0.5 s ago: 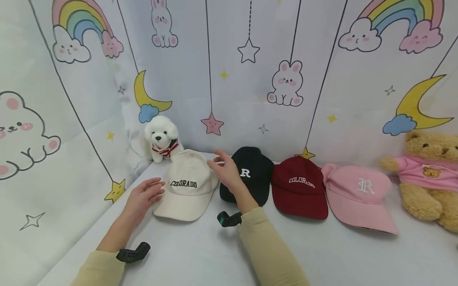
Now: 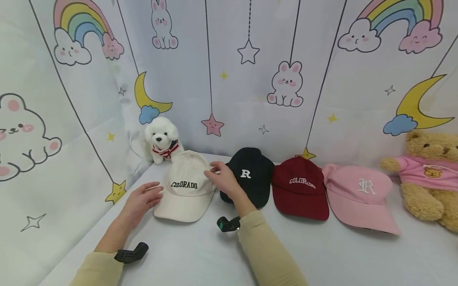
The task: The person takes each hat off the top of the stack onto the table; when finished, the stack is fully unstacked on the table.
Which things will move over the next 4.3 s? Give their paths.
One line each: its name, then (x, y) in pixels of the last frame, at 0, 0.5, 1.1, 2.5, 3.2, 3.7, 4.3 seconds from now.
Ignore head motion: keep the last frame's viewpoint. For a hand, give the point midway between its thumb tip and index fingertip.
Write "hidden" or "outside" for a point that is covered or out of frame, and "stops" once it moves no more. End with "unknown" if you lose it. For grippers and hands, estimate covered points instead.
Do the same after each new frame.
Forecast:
white COLORADO baseball cap: (186, 187) (185, 186) (184, 185) (186, 179) (189, 173) (194, 171) (195, 170)
left hand: (159, 186) (159, 190) (158, 191) (158, 183) (163, 179) (170, 176) (173, 176)
right hand: (208, 169) (206, 171) (204, 170) (207, 164) (210, 159) (214, 157) (216, 161)

